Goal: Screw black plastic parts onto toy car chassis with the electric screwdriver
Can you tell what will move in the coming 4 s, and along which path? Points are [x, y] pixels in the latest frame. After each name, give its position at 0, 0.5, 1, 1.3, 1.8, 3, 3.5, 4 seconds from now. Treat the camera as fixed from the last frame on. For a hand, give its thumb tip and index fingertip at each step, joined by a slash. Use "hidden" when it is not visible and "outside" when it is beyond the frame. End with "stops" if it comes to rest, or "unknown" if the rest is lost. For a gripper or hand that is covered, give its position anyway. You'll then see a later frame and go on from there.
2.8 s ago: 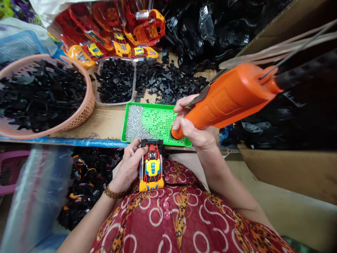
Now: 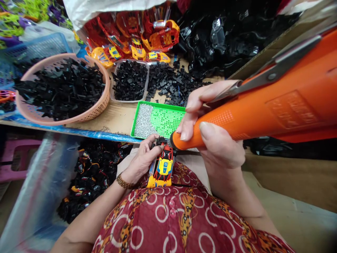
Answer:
orange electric screwdriver: [261, 109] [259, 120] [295, 117] [281, 97] [269, 80] hidden hidden [219, 103]
yellow toy car with black spoiler: [163, 166] [163, 168] [160, 166] [161, 167] [162, 163] [118, 152] [89, 156] [104, 142]
left hand: [164, 146]/[163, 143] [165, 149]/[163, 149] [160, 148]/[160, 142] [159, 151]/[163, 142] [157, 156]/[164, 135] [96, 132]/[110, 131] [75, 142]/[78, 144] [81, 138]/[92, 137]
right hand: [195, 127]/[198, 102] [173, 140]/[189, 121] unknown

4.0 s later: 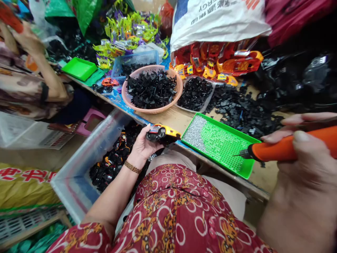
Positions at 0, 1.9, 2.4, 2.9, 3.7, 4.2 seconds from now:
orange electric screwdriver: [313, 144] hidden hidden outside outside outside
left hand: [151, 124]/[155, 126] [105, 194]/[100, 196] [125, 185]/[122, 185] [172, 157]/[170, 160] [218, 73]/[212, 63] [211, 64]/[210, 51]

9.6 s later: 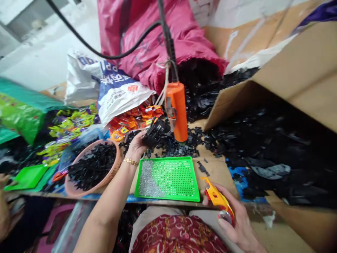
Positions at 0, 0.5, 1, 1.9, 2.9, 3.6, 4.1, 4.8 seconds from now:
yellow and red car body shell: [219, 200] [178, 174] [159, 202] [179, 194] [183, 191] [177, 205] [175, 219] [174, 222]
black toy car chassis: hidden [158, 171] [155, 191] [170, 206] [178, 200] [173, 221] [175, 241] [174, 240]
right hand: [215, 212]/[209, 186] [172, 188]/[179, 167] [166, 215]/[155, 185] [183, 200]/[174, 179] [189, 200]/[174, 181] [181, 213]/[175, 202] [181, 222]/[171, 210] [181, 221]/[187, 214]

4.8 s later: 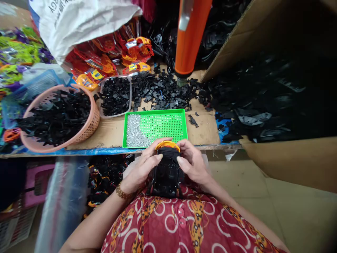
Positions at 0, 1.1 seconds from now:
yellow and red car body shell: [167, 160] [155, 161]
black toy car chassis: [166, 172] [158, 172]
right hand: [175, 158]/[179, 153] [169, 166]/[168, 166]

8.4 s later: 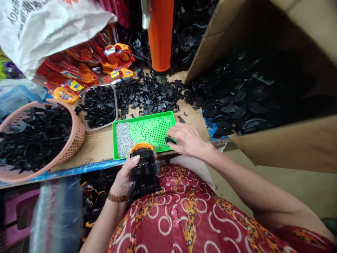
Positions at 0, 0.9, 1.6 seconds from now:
small curved black plastic part: [171, 141] [163, 147] [160, 147]
left hand: [140, 154]/[149, 148] [143, 168]/[151, 149] [143, 153]/[149, 144]
right hand: [169, 141]/[170, 141] [164, 148]/[162, 140] [159, 153]/[160, 143]

